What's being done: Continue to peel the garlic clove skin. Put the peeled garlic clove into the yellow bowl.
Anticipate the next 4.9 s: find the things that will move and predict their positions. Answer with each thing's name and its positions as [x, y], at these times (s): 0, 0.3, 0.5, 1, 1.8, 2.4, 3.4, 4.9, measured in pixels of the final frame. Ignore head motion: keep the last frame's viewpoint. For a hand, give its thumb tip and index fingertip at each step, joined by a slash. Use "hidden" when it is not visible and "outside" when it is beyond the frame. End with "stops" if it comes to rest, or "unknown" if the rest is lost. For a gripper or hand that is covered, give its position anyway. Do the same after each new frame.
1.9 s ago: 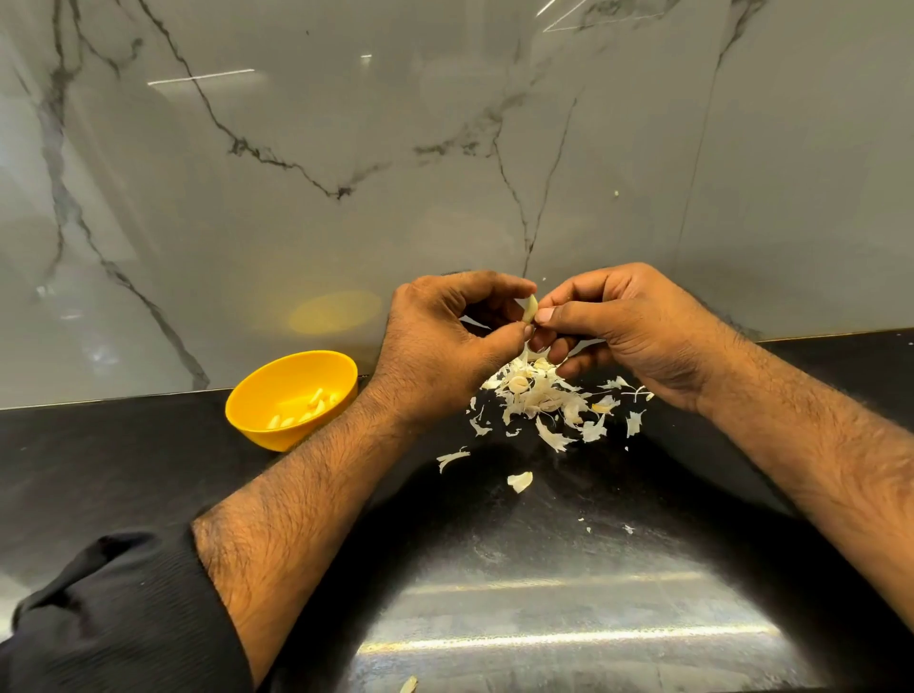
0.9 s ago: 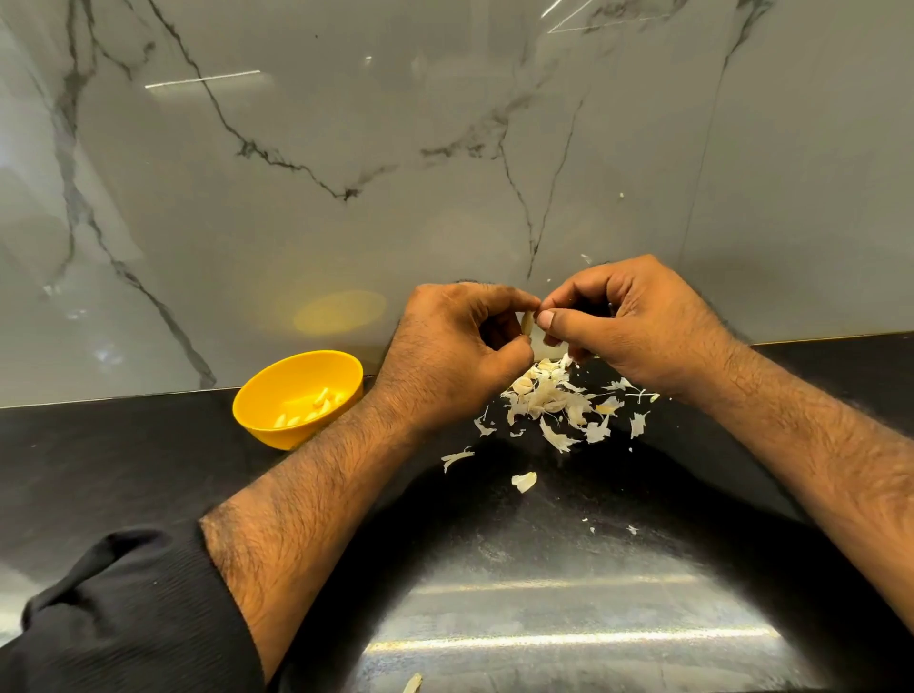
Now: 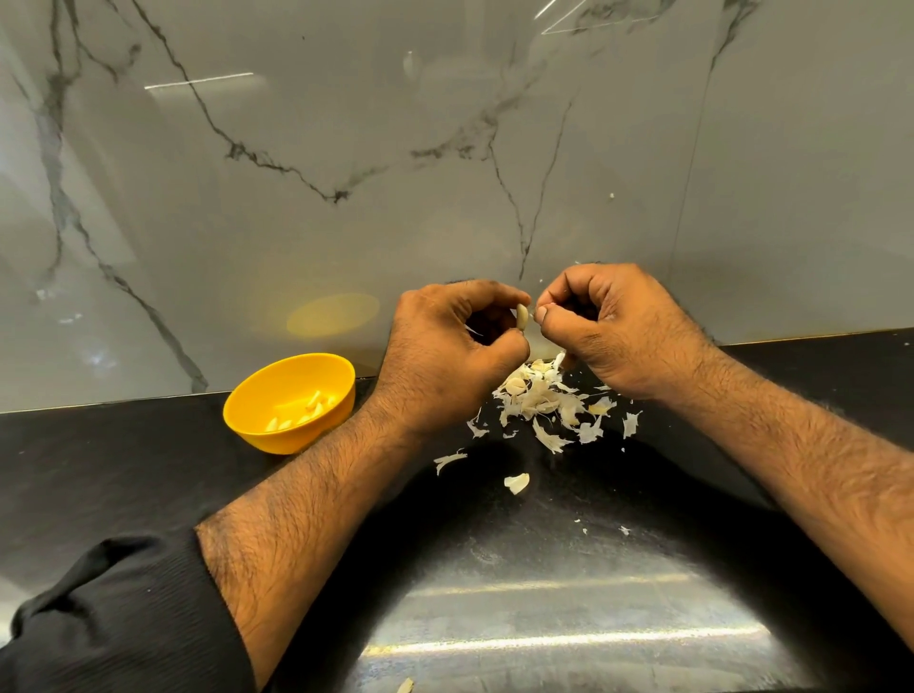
garlic clove: [521, 316] [505, 306] [492, 298] [506, 311] [512, 326] [501, 317] [492, 313] [521, 335]
left hand: [512, 327]/[526, 298] [500, 323]/[506, 293] [490, 314]/[492, 287] [500, 327]/[504, 298] [515, 341]/[508, 316] [504, 328]/[490, 314] [495, 322]/[481, 309] [477, 295]/[466, 297]
right hand: [541, 309]/[543, 320] [538, 301]/[545, 340] [546, 350]/[554, 325] [534, 312]/[531, 312] [555, 279]/[544, 325] [541, 340]/[568, 342] [549, 347]/[542, 303] [537, 336]/[536, 331]

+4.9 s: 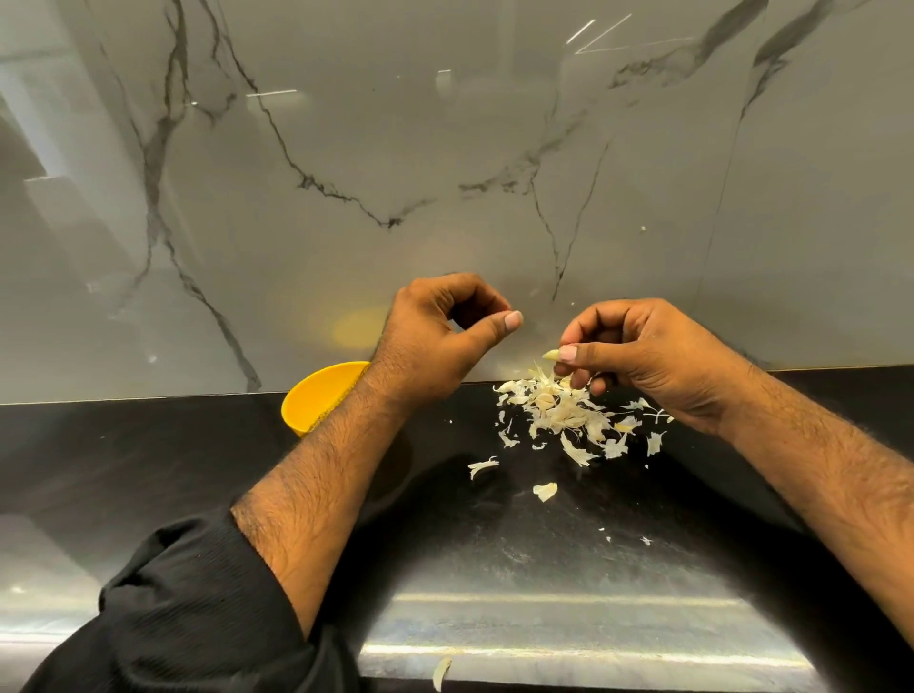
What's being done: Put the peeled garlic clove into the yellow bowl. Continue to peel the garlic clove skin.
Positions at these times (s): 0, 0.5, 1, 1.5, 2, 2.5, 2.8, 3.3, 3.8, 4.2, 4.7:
garlic clove: [553, 354] [460, 349] hidden hidden hidden hidden hidden hidden hidden hidden hidden
left hand: [514, 316]/[503, 318] [374, 290]/[364, 300] [341, 293]/[334, 305] [485, 333]/[470, 336] [522, 338]/[521, 334] [516, 342]/[516, 338] [516, 343]/[514, 336] [520, 343]/[516, 337] [521, 344]/[516, 337] [521, 343]/[516, 336] [541, 364]/[534, 356]
right hand: [568, 356]/[567, 351] [474, 347]/[467, 345] [367, 374]/[380, 364] [556, 365]/[551, 353] [562, 365]/[550, 361] [542, 406]/[536, 394] [556, 389]/[538, 387] [567, 359]/[549, 344] [535, 417]/[538, 409] [566, 375]/[573, 358] [589, 368]/[590, 365]

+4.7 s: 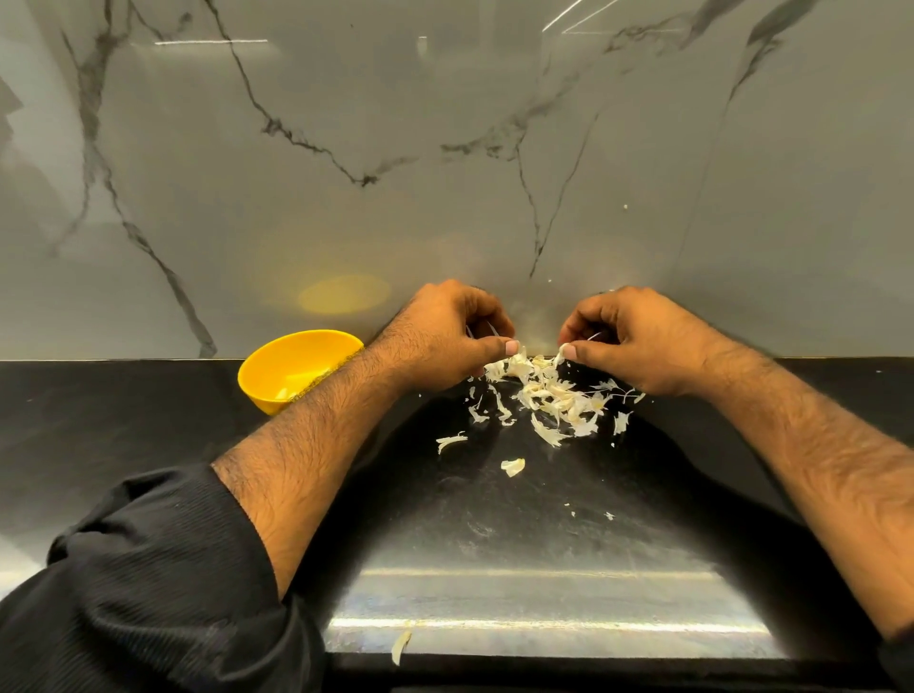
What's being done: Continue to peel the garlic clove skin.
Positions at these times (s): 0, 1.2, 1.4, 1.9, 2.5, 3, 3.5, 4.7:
garlic clove: hidden hidden hidden [555, 319] [543, 331] [541, 327] [562, 332] [541, 333]
left hand: [516, 341]/[508, 332] [529, 346]/[521, 338] [525, 344]/[517, 336] [524, 322]/[518, 316] [531, 328]/[537, 332] [523, 323]/[526, 334] [524, 343]/[521, 330] [539, 337]/[534, 330]
right hand: [562, 347]/[564, 343] [581, 305]/[586, 304] [597, 376]/[585, 379] [570, 327]/[561, 322] [554, 333]/[552, 332] [559, 336]/[547, 330] [568, 335]/[550, 290] [547, 328]/[546, 339]

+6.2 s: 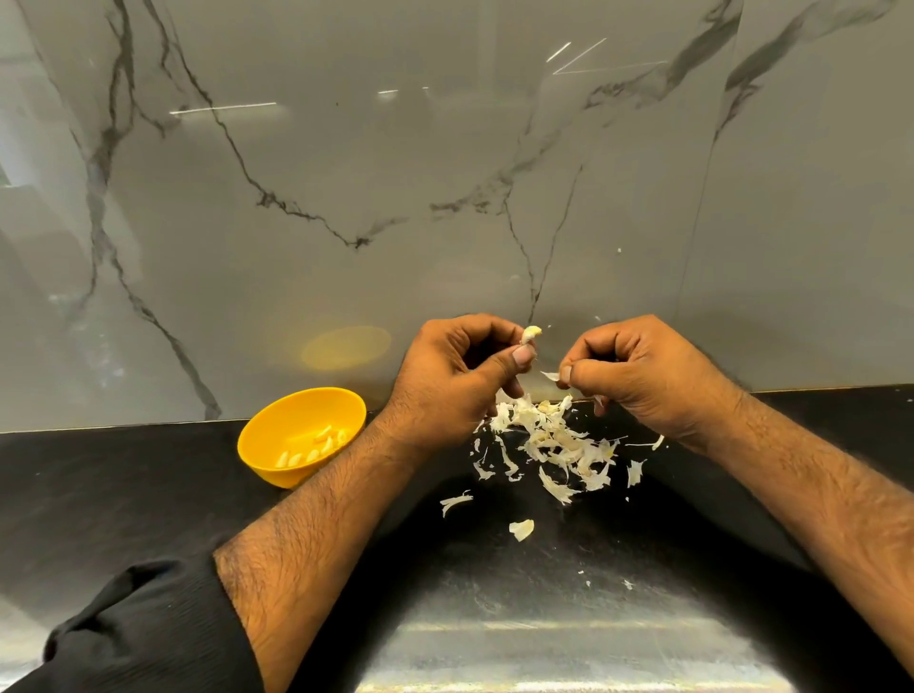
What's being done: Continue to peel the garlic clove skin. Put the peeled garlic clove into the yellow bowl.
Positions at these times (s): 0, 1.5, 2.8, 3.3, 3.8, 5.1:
garlic clove: [531, 334] [545, 362] [551, 374] [556, 373] [562, 350] [563, 390]
left hand: [521, 352]/[523, 352] [528, 370]/[537, 373] [539, 382]/[541, 397] [543, 379]/[545, 398] [531, 374]/[531, 389] [495, 382]/[519, 384]
right hand: [560, 370]/[565, 385] [560, 364]/[555, 374] [555, 356]/[555, 368] [558, 353]/[555, 376] [570, 355]/[553, 348] [573, 394]/[567, 386]

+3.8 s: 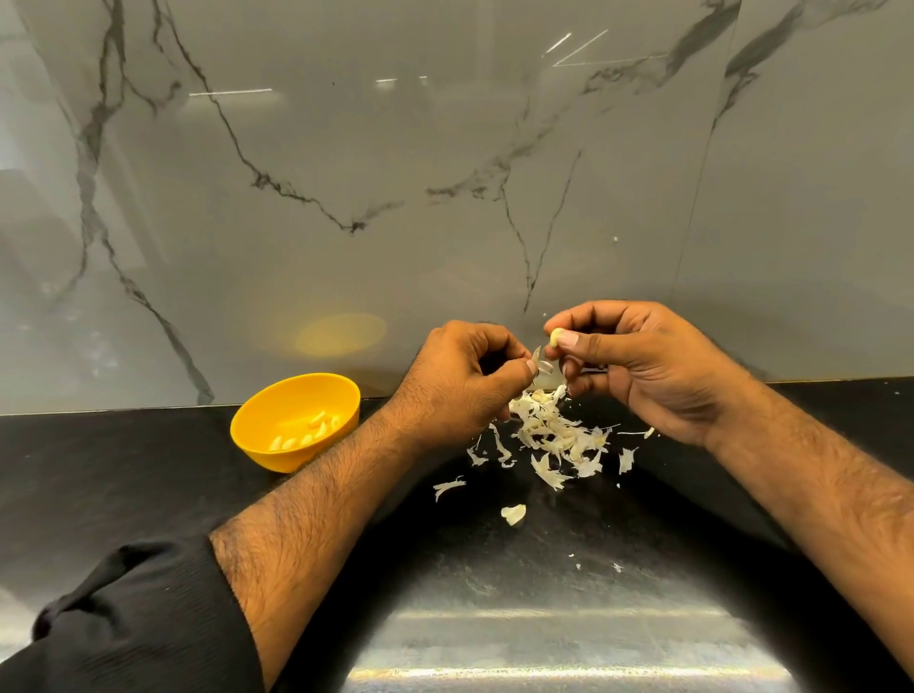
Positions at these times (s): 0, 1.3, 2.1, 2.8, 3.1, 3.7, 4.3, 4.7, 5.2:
garlic clove: [557, 337] [557, 378] [472, 384] hidden hidden hidden hidden hidden hidden
garlic clove: hidden hidden hidden hidden hidden hidden hidden [529, 392] [527, 365]
left hand: [526, 362]/[525, 377] [490, 369]/[513, 371] [333, 348]/[367, 349] [310, 340]/[340, 341] [459, 358]/[485, 359] [489, 378]/[511, 377] [502, 371]/[504, 366] [498, 366]/[498, 363] [514, 371]/[510, 364]
right hand: [565, 343]/[548, 336] [567, 382]/[561, 374] [485, 389]/[477, 378] [475, 341]/[469, 337] [553, 378]/[550, 376] [541, 401]/[544, 404] [526, 432]/[534, 420] [524, 406]/[526, 390] [538, 381]/[533, 360]

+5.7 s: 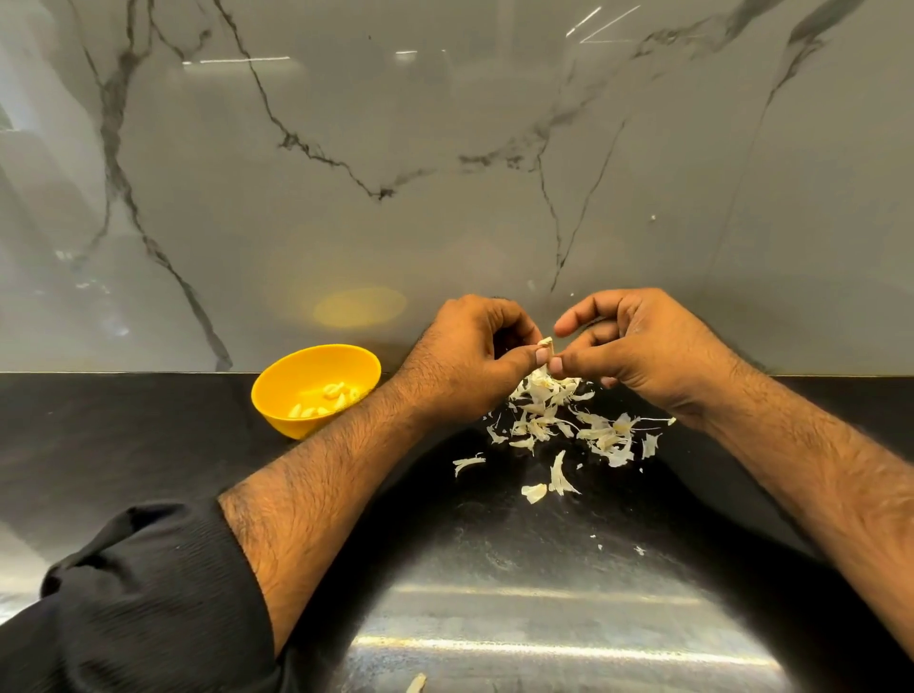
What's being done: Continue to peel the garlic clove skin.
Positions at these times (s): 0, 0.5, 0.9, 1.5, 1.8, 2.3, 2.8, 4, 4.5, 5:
garlic clove: [546, 347] [544, 367] [559, 355] [543, 343] [548, 352] hidden hidden [564, 342] [565, 339] [563, 350]
left hand: [541, 349]/[534, 351] [528, 374]/[521, 375] [521, 378]/[503, 374] [533, 353]/[532, 339] [536, 354]/[523, 335] [562, 316]/[539, 329] [563, 330]/[536, 345] [543, 337]/[549, 341] [545, 337]/[549, 339] [545, 342]/[548, 352]
right hand: [553, 370]/[558, 338] [561, 379]/[563, 334] [569, 365]/[567, 346] [561, 345]/[547, 338] [562, 355]/[547, 340] [591, 390]/[591, 387] [610, 397]/[601, 399] [581, 348]/[575, 320] [581, 347]/[584, 316] [581, 353]/[586, 320]

